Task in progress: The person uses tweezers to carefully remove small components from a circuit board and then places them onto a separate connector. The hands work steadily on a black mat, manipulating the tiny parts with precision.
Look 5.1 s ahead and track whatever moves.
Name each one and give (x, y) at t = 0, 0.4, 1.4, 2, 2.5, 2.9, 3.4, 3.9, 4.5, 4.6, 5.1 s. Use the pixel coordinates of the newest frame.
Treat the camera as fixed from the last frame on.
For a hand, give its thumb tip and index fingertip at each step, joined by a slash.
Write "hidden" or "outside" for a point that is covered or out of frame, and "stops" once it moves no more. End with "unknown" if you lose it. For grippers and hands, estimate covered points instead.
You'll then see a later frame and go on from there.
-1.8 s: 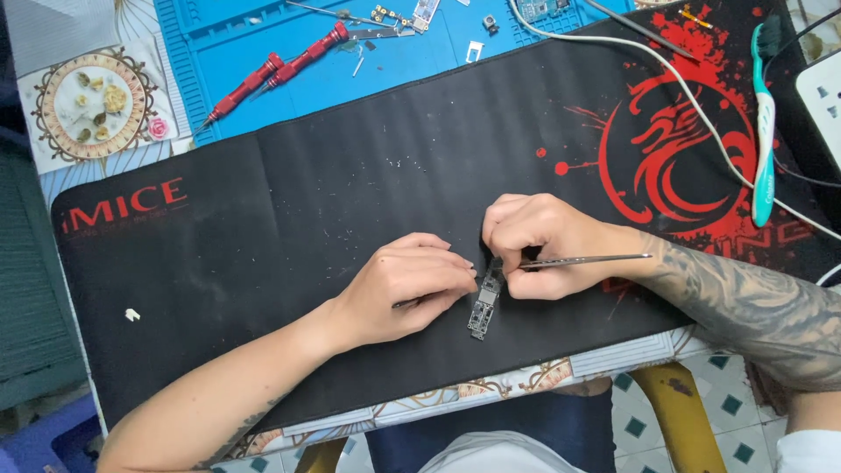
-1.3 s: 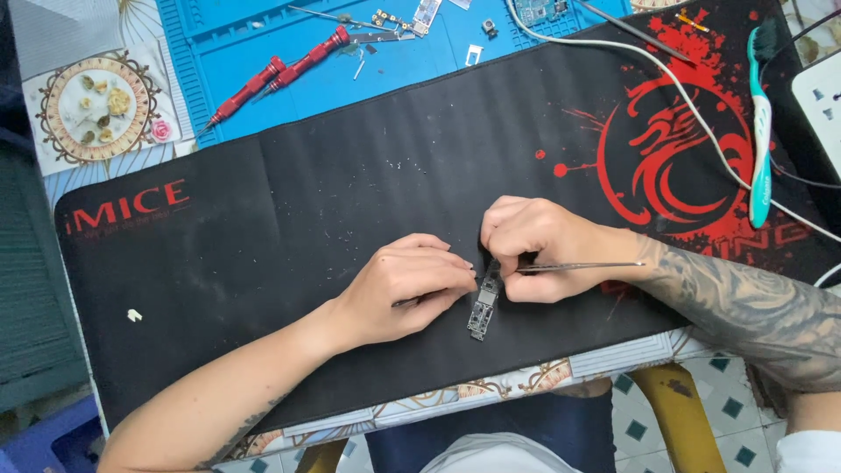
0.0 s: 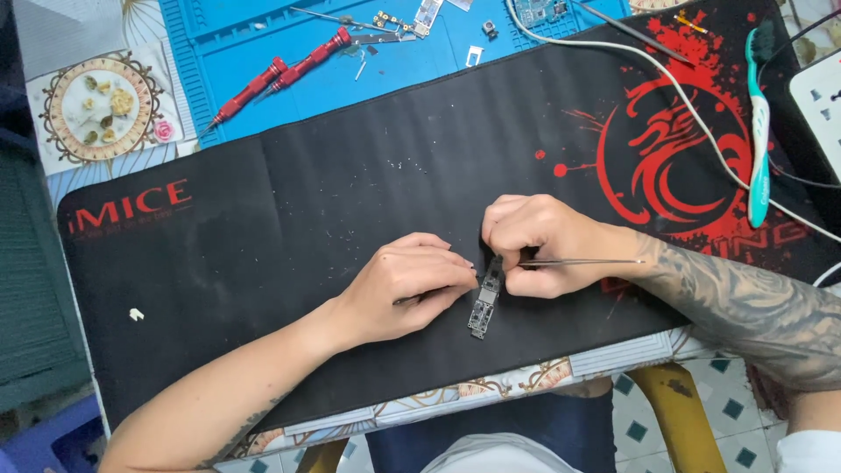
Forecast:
small phone circuit board: (486, 297) (486, 297) (486, 297) (488, 296) (489, 296) (487, 296) (488, 298) (488, 297) (503, 281) (501, 292) (485, 314)
silver metal tweezers: (574, 261) (574, 262) (574, 261) (577, 256) (577, 258) (575, 258) (576, 257) (580, 253) (581, 229) (577, 230) (561, 248)
thin black precision tool: (419, 296) (420, 296) (419, 295) (419, 296) (420, 295) (420, 295) (420, 296) (420, 298) (442, 357) (463, 396) (406, 335)
left hand: (463, 285)/(480, 282) (463, 285)/(480, 280) (461, 286)/(480, 282) (463, 286)/(480, 282) (463, 286)/(480, 282) (462, 284)/(479, 283) (462, 285)/(481, 283) (466, 284)/(483, 280) (504, 327)/(523, 326) (522, 362)/(534, 361) (450, 315)/(463, 313)
right hand: (505, 266)/(519, 279) (505, 264)/(521, 277) (507, 265)/(521, 278) (508, 262)/(521, 276) (508, 260)/(523, 273) (509, 259)/(524, 272) (509, 259)/(522, 273) (511, 261)/(527, 274) (509, 260)/(523, 264) (504, 261)/(520, 263) (493, 271)/(494, 274)

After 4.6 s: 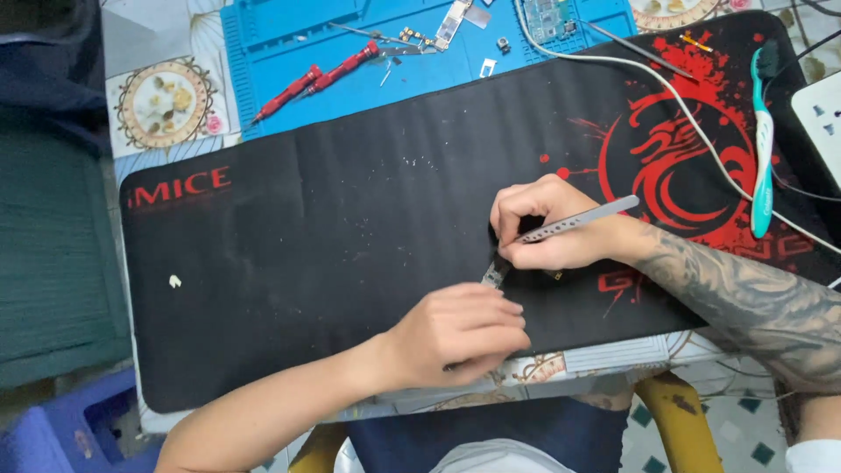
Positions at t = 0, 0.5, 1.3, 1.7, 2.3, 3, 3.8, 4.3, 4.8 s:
small phone circuit board: (495, 275) (481, 296) (477, 288) (480, 285) stops
silver metal tweezers: (572, 223) (556, 239) (543, 241) (545, 244) (552, 253) (559, 266) stops
thin black precision tool: (453, 367) (407, 309) (419, 299) (415, 304) (408, 302) (413, 308) stops
left hand: (511, 340)/(522, 340) (448, 295)/(460, 293) (455, 289)/(464, 292) (455, 292)/(466, 292) (451, 286)/(467, 291) (455, 293)/(471, 294) stops
right hand: (503, 250)/(517, 252) (492, 258)/(492, 261) (483, 250)/(484, 255) (483, 251)/(485, 257) (487, 263)/(495, 266) (494, 275)/(512, 285) (506, 275)/(523, 283) stops

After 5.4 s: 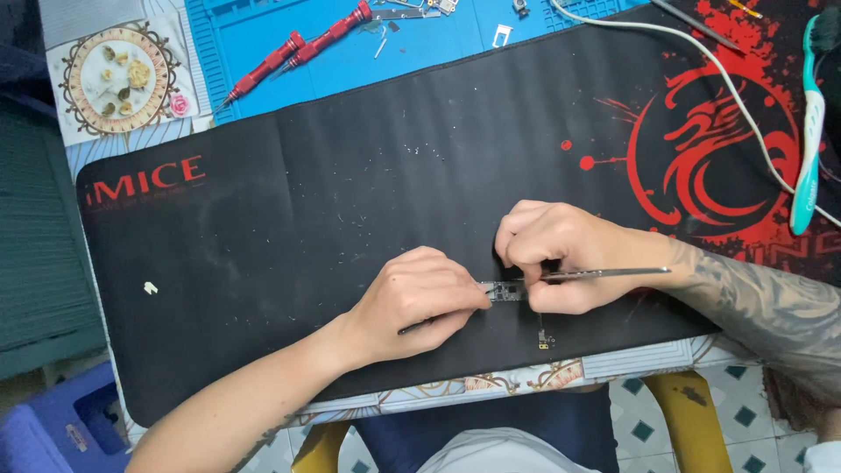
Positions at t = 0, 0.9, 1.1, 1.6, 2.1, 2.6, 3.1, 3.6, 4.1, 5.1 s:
small phone circuit board: (501, 290) (504, 290) (502, 291) (502, 292) (515, 289) stops
silver metal tweezers: (593, 273) (595, 271) (596, 273) (593, 273) (602, 250) (600, 266) stops
thin black precision tool: (426, 322) (426, 321) (426, 321) (427, 322) (438, 325) (449, 325) stops
left hand: (472, 304)/(493, 304) (472, 304)/(493, 305) (472, 305)/(493, 305) (472, 304)/(494, 308) (490, 303)/(511, 309) stops
right hand: (528, 282)/(543, 289) (529, 283)/(545, 293) (529, 283)/(545, 293) (526, 285)/(542, 292) (529, 273)/(543, 280) (539, 284)/(554, 289) stops

